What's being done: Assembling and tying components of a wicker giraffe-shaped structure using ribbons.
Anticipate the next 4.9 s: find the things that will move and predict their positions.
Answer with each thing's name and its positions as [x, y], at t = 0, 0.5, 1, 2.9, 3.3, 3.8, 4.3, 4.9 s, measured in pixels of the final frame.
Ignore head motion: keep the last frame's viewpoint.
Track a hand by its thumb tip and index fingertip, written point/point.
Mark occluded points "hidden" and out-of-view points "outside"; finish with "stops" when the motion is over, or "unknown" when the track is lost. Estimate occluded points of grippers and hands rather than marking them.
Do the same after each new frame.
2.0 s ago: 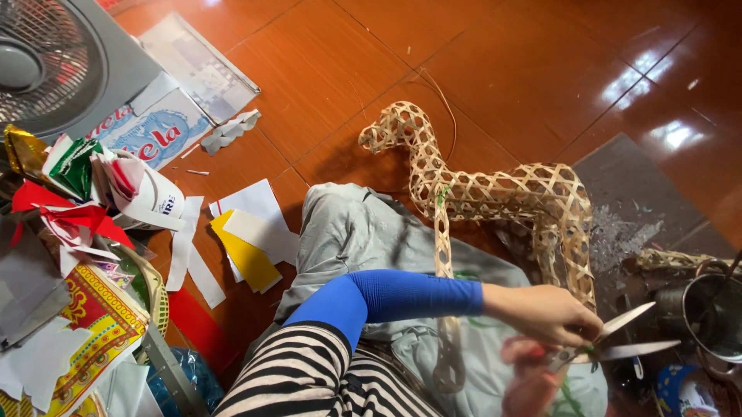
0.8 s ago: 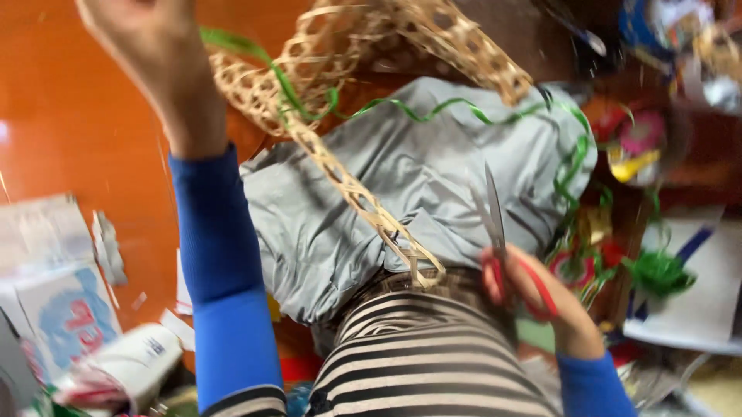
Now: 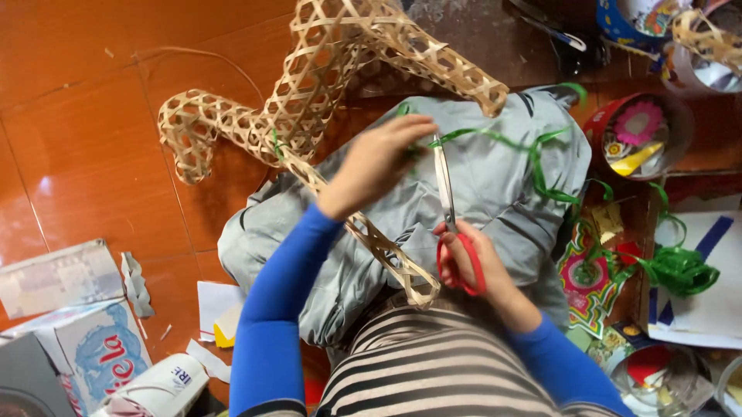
short green ribbon piece: [420, 137] [410, 156] [423, 183] [394, 161] [314, 158] [326, 144] [325, 146] [343, 134]
left hand: [418, 147]/[433, 125] [415, 146]/[418, 137] [444, 176]/[442, 170] [395, 135]/[399, 120] [321, 167]/[301, 138] [331, 152]/[308, 129] [335, 157]/[322, 134] [342, 142]/[328, 140]
right hand: [446, 231]/[437, 235] [445, 240]/[434, 227] [444, 230]/[441, 215] unknown

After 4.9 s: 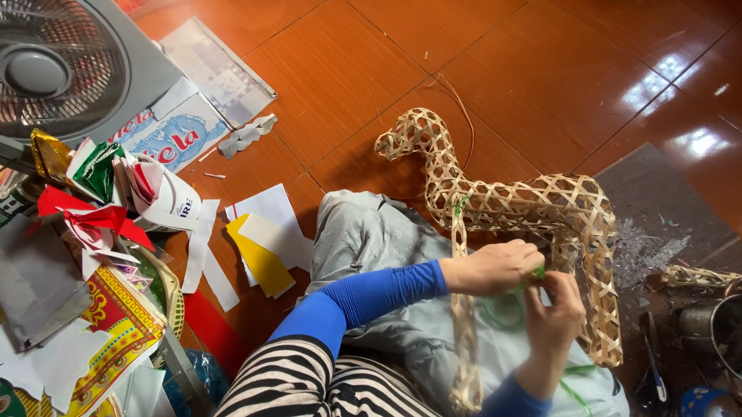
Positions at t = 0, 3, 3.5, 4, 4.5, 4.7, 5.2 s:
woven wicker giraffe frame: [510, 206] [510, 206] [510, 206] [510, 206] [510, 206] [510, 206] [530, 188]
short green ribbon piece: [533, 276] [517, 236] [533, 275] [484, 265] [500, 264] [478, 268] [480, 261]
left hand: [533, 278]/[528, 268] [544, 278]/[557, 273] [460, 215]/[469, 208] [475, 265]/[479, 261] [440, 228]/[441, 230] [447, 214]/[447, 210] [462, 192]/[460, 190]
right hand: [529, 279]/[538, 276] [525, 395]/[538, 377] [623, 344]/[632, 334] [478, 270]/[484, 257] [490, 253]/[492, 251] [467, 268]/[469, 264] [470, 269]/[472, 265]

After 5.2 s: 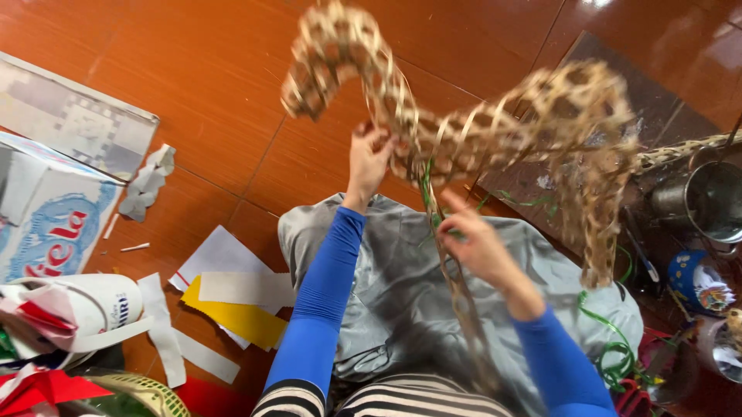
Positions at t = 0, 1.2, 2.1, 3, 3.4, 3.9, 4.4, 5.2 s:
woven wicker giraffe frame: [478, 133] outside outside outside outside outside outside outside
short green ribbon piece: [450, 226] [579, 256] [557, 233] [562, 228] [565, 241] outside [649, 188] [708, 220]
left hand: [397, 140]/[393, 137] [622, 170]/[627, 143] [630, 107]/[669, 103] [669, 131]/[675, 78] [649, 106]/[630, 122] [660, 81]/[665, 66] [647, 139]/[652, 120] [677, 196]/[693, 178]
right hand: [442, 239]/[443, 234] [660, 164]/[648, 153] [665, 137]/[637, 150] [670, 128]/[635, 129] [653, 141]/[626, 156] [710, 185]/[698, 155] [637, 213]/[620, 212] [683, 222]/[700, 216]

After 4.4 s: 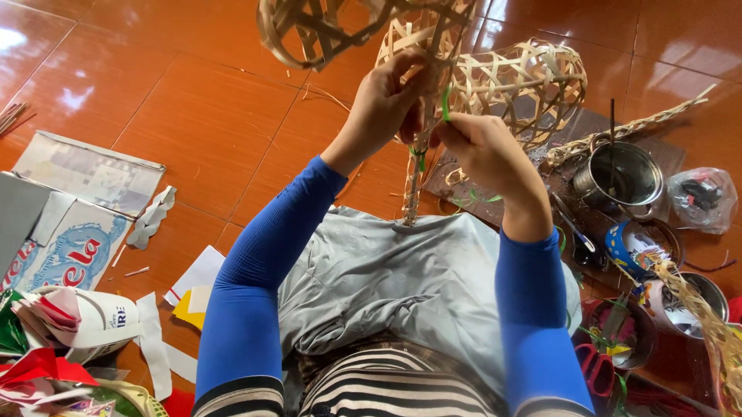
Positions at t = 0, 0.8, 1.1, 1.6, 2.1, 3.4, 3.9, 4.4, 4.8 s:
woven wicker giraffe frame: [475, 81] [491, 84] [482, 76] [473, 75] [462, 74] [457, 74] [482, 77] [505, 101] [515, 94]
short green ribbon piece: [446, 107] [467, 108] [480, 91] [461, 97] [465, 83] [454, 173] [476, 99] [464, 96] [480, 95]
left hand: [427, 73]/[435, 67] [440, 95]/[451, 87] [439, 93]/[445, 90] [437, 97]/[444, 82] [458, 93]/[462, 72] [441, 55]/[457, 63] [443, 69]/[432, 55] [426, 124]/[435, 107] [465, 127]/[464, 117]
right hand: [443, 123]/[444, 131] [450, 110]/[467, 110] [481, 104]/[481, 113] [466, 102]/[464, 103] [464, 104]/[458, 96] [439, 102]/[436, 81] [482, 112]/[483, 91] [480, 96]/[486, 104] [485, 101]/[487, 114]

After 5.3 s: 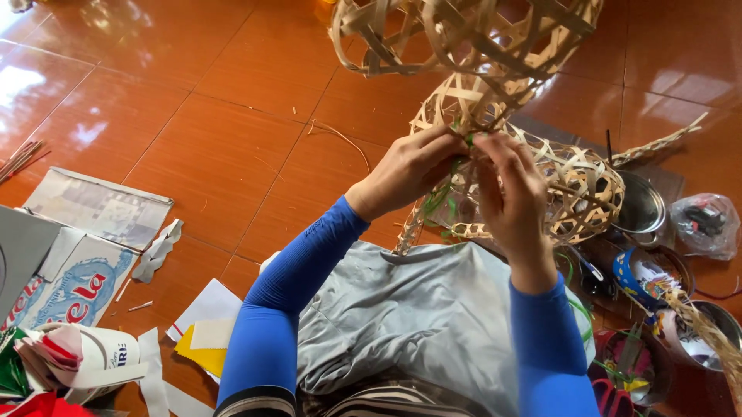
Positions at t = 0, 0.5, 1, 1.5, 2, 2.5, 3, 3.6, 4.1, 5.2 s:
woven wicker giraffe frame: [510, 133] [481, 120] [450, 105] [458, 98] [452, 98] [444, 76] [466, 101] [491, 114] [474, 104] [487, 157]
short green ribbon piece: [464, 141] [422, 180] [419, 205] [445, 122] [415, 161] [447, 172] [451, 154] [463, 134] [454, 114] [459, 131]
left hand: [457, 165]/[466, 148] [458, 155]/[451, 147] [454, 157]/[466, 140] [419, 137]/[422, 127] [446, 132]/[457, 109] [454, 94]/[444, 96] [450, 125]/[449, 108] [448, 126]/[447, 117] [440, 125]/[439, 94] [463, 143]/[446, 138]
right hand: [476, 163]/[474, 147] [452, 164]/[459, 161] [457, 142]/[453, 124] [496, 123]/[506, 138] [477, 122]/[477, 131] [442, 117]/[459, 103] [440, 138]/[448, 137] [458, 125]/[468, 97] [443, 126]/[448, 119] [434, 212]/[436, 212]

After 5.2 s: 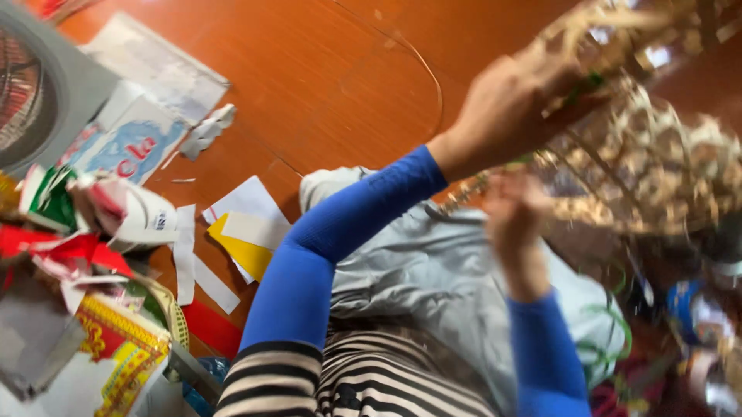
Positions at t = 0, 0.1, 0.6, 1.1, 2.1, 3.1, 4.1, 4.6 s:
woven wicker giraffe frame: [614, 127] [613, 139] [608, 118] [587, 101] [540, 65] [568, 165] [615, 191] [605, 117]
red-handled scissors: hidden [638, 413] [638, 413] outside [599, 274] [491, 206] [552, 245] hidden
short green ribbon piece: [591, 83] [586, 89] hidden hidden [464, 56] [474, 131] [532, 175] [531, 124]
left hand: [591, 100]/[570, 88] [587, 106]/[571, 82] [561, 70]/[560, 66] unknown
right hand: [510, 173]/[511, 174] [461, 207]/[462, 200] [576, 320]/[576, 311] outside [589, 301]/[581, 274] [476, 243]/[478, 206] [542, 282]/[543, 245] unknown

